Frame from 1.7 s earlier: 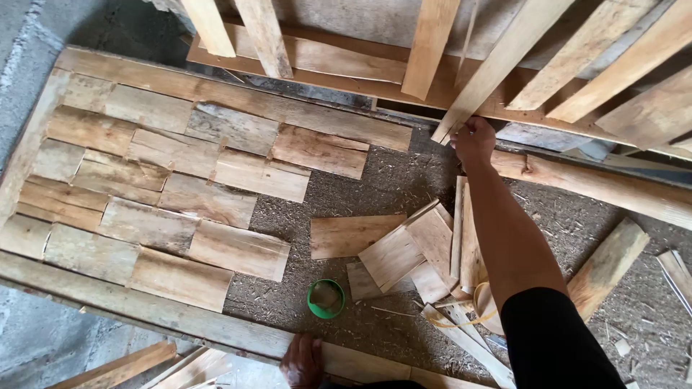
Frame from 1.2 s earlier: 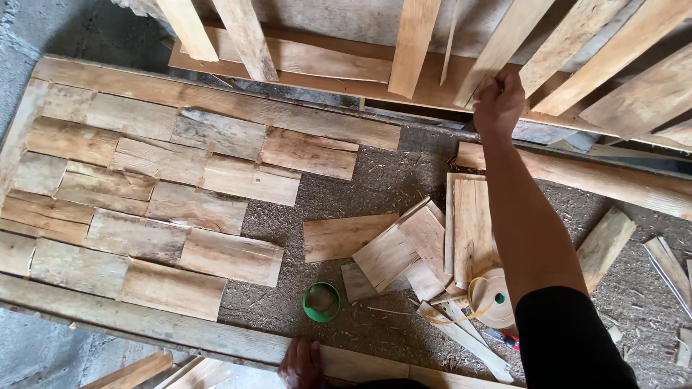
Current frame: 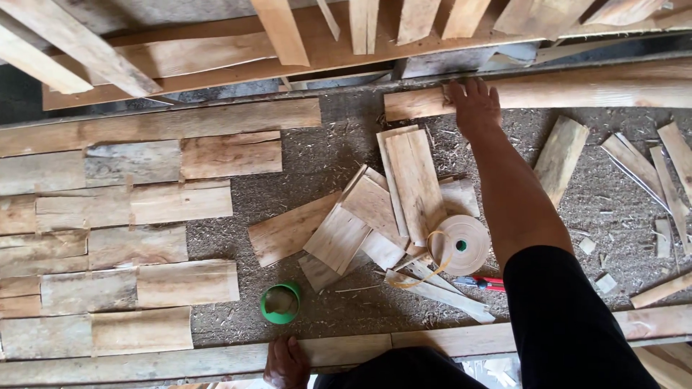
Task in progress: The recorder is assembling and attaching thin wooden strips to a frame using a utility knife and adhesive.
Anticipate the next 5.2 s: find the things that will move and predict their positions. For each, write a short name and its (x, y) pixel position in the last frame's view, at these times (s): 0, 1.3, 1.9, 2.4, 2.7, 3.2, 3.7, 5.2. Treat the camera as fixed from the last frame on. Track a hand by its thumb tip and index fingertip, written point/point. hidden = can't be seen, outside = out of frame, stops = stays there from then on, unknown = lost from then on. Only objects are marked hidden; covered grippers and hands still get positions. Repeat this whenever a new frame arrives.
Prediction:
long veneer strip with ragged end: (541, 92) (635, 145) stops
long reddish grained veneer strip: (605, 72) (553, 92) (557, 91) (586, 109) (614, 154) (624, 248) (606, 252) (644, 350)
left hand: (290, 335)/(287, 334) (290, 335)/(287, 337) (291, 337)/(286, 339) (290, 339)/(286, 343) (287, 354)/(287, 353) (362, 303)/(379, 301) (406, 325)/(403, 306) (361, 379)/(347, 342)
right hand: (464, 106)/(454, 80) (475, 114)/(472, 100) (477, 110)/(467, 93) (479, 130)/(481, 121) (484, 180)/(484, 168) (490, 296)/(491, 278) (511, 285)/(537, 270) outside/(674, 376)

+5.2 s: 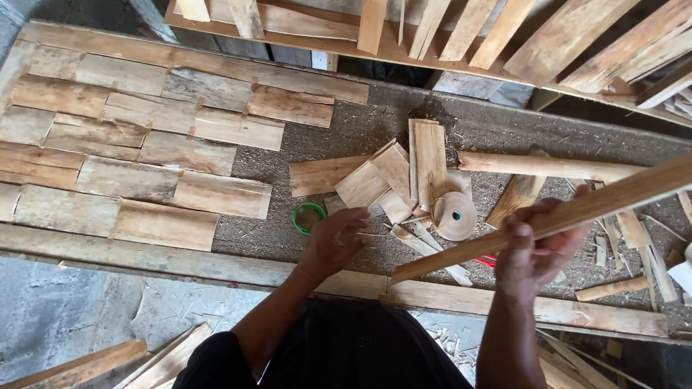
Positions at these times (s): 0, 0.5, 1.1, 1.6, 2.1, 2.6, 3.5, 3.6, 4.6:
long reddish grained veneer strip: (573, 214) (575, 155) (259, 160) (304, 224) (348, 239) (354, 225) (356, 209) (353, 207) (328, 185)
left hand: (369, 240)/(364, 209) (359, 232)/(355, 211) (345, 222)/(344, 211) (276, 227)/(274, 223) (290, 237)/(285, 226) (286, 216)/(283, 209) (272, 197)/(272, 186) (270, 194)/(270, 186) (313, 185)/(316, 182)
right hand: (522, 222)/(585, 193) (489, 227)/(550, 204) (410, 278)/(427, 241) (560, 249)/(569, 232) (571, 232)/(569, 226) (557, 243)/(552, 243) (563, 240)/(552, 237) (562, 240)/(552, 235) (560, 261)/(567, 264)

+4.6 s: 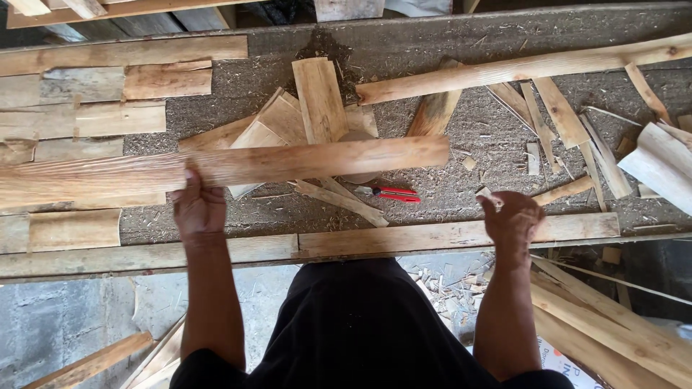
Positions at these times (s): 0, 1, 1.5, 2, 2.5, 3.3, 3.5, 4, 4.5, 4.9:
long reddish grained veneer strip: (205, 169) (353, 149) (440, 97) (509, 62) (529, 49) (514, 30) (508, 26) (513, 24) (499, 21) (499, 21)
left hand: (185, 172)/(190, 167) (232, 204)/(241, 178) (302, 144)/(302, 137) (400, 78)/(400, 73) (356, 68)/(349, 62) (367, 63)/(361, 53) (369, 57)/(364, 46) (378, 51)/(367, 40) (374, 58)/(352, 47) (354, 111)/(354, 113)
right hand: (484, 203)/(493, 204) (477, 115)/(471, 111) (520, 73)/(514, 70) (529, 61)/(549, 61) (549, 51)/(561, 49) (472, 141)/(493, 126) (474, 140)/(494, 125) (472, 140)/(487, 127) (468, 146)/(481, 132) (464, 145)/(475, 134)

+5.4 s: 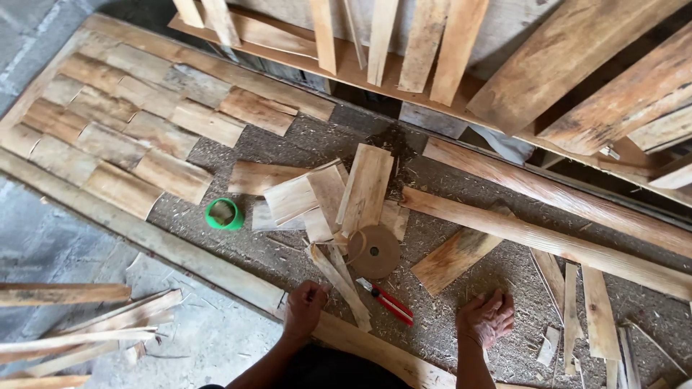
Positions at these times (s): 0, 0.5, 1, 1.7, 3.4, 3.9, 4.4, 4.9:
short pale veneer plank: (188, 12) (188, 12) hidden hidden (229, 17) (193, 2) (210, 120) (234, 182)
left hand: (327, 288)/(322, 296) (293, 312)/(290, 320) (262, 312)/(260, 313) (236, 298)/(237, 298) outside (153, 1)/outside (168, 126)/(169, 123) (196, 184)/(197, 181)
right hand: (483, 293)/(502, 290) (484, 298)/(500, 293) (460, 332)/(466, 333) (347, 330)/(352, 320) unknown

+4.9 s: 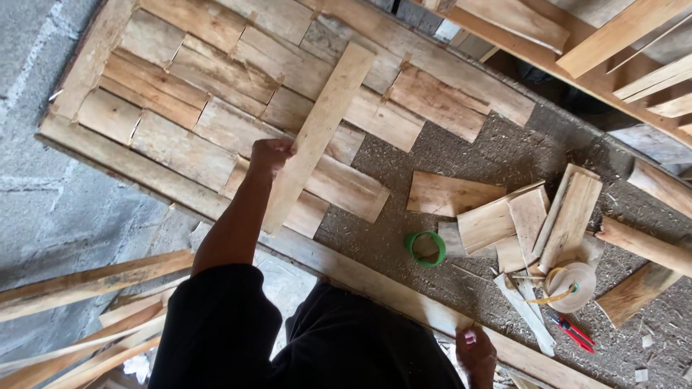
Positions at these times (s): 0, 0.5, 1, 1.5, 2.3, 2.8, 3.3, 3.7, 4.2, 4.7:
short pale veneer plank: (318, 136) (315, 132) (316, 127) (317, 123) (318, 122) (311, 129) (315, 125) (321, 116) (430, 227) (478, 369)
left hand: (295, 151)/(294, 145) (299, 144)/(296, 138) (304, 134)/(301, 129) (302, 134)/(300, 130) (302, 137)/(298, 132) (301, 133)/(296, 128) (300, 134)/(296, 128) (297, 144)/(295, 137) (386, 258)/(391, 256) (484, 383)/(477, 378)
right hand: (457, 329)/(464, 335) (461, 322)/(468, 327) (462, 322)/(468, 327) (460, 322)/(467, 328) (459, 324)/(466, 330) (461, 319)/(467, 325) (459, 320)/(464, 326) (457, 325)/(462, 328) (474, 354)/(476, 351) outside

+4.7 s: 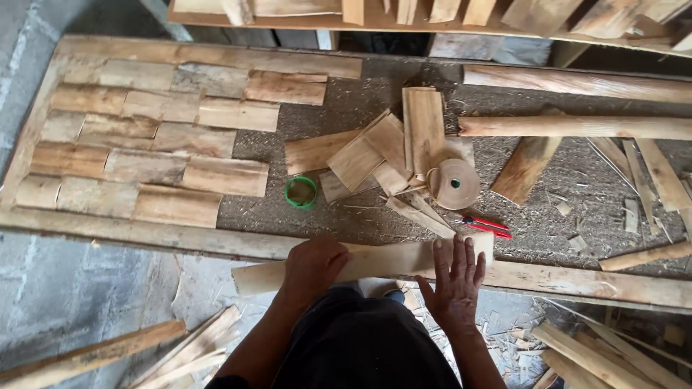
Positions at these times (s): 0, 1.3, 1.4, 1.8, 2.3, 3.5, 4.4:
short pale veneer plank: (365, 261) (555, 166) outside outside outside outside outside
left hand: (349, 257)/(342, 256) (443, 250)/(454, 210) (453, 267)/(468, 235) (466, 293)/(471, 266) (474, 292)/(474, 266) (484, 289)/(481, 263) (488, 287)/(482, 262)
right hand: (419, 274)/(440, 239) (517, 286)/(554, 273) (566, 284)/(615, 287) outside outside outside outside

